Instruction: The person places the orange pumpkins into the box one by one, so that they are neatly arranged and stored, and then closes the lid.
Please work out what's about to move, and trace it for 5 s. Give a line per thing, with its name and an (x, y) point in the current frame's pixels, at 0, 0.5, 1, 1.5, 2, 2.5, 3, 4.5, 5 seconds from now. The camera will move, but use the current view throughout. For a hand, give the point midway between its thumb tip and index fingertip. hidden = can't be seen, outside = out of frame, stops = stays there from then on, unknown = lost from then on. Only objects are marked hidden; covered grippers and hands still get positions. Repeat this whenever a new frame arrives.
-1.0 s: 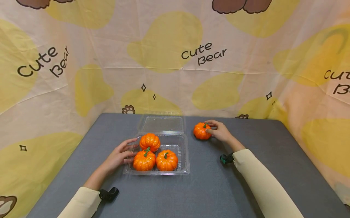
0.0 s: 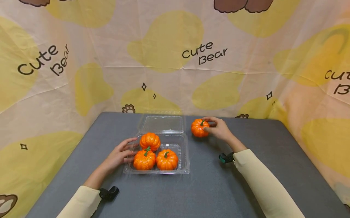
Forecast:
small orange pumpkin: (200, 128) (194, 127) (185, 129) (176, 133) (172, 138) (171, 140) stops
right hand: (201, 124) (195, 124) (184, 126) (176, 131) (171, 138) (169, 141) (168, 144) (183, 124) (182, 126)

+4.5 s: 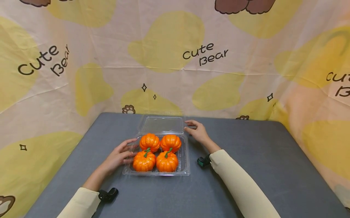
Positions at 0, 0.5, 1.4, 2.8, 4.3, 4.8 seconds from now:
left hand: (133, 146) (133, 146) (133, 146) (129, 143) (126, 164) (127, 164)
right hand: (183, 125) (182, 127) (184, 122) (188, 126) (186, 169) (185, 169)

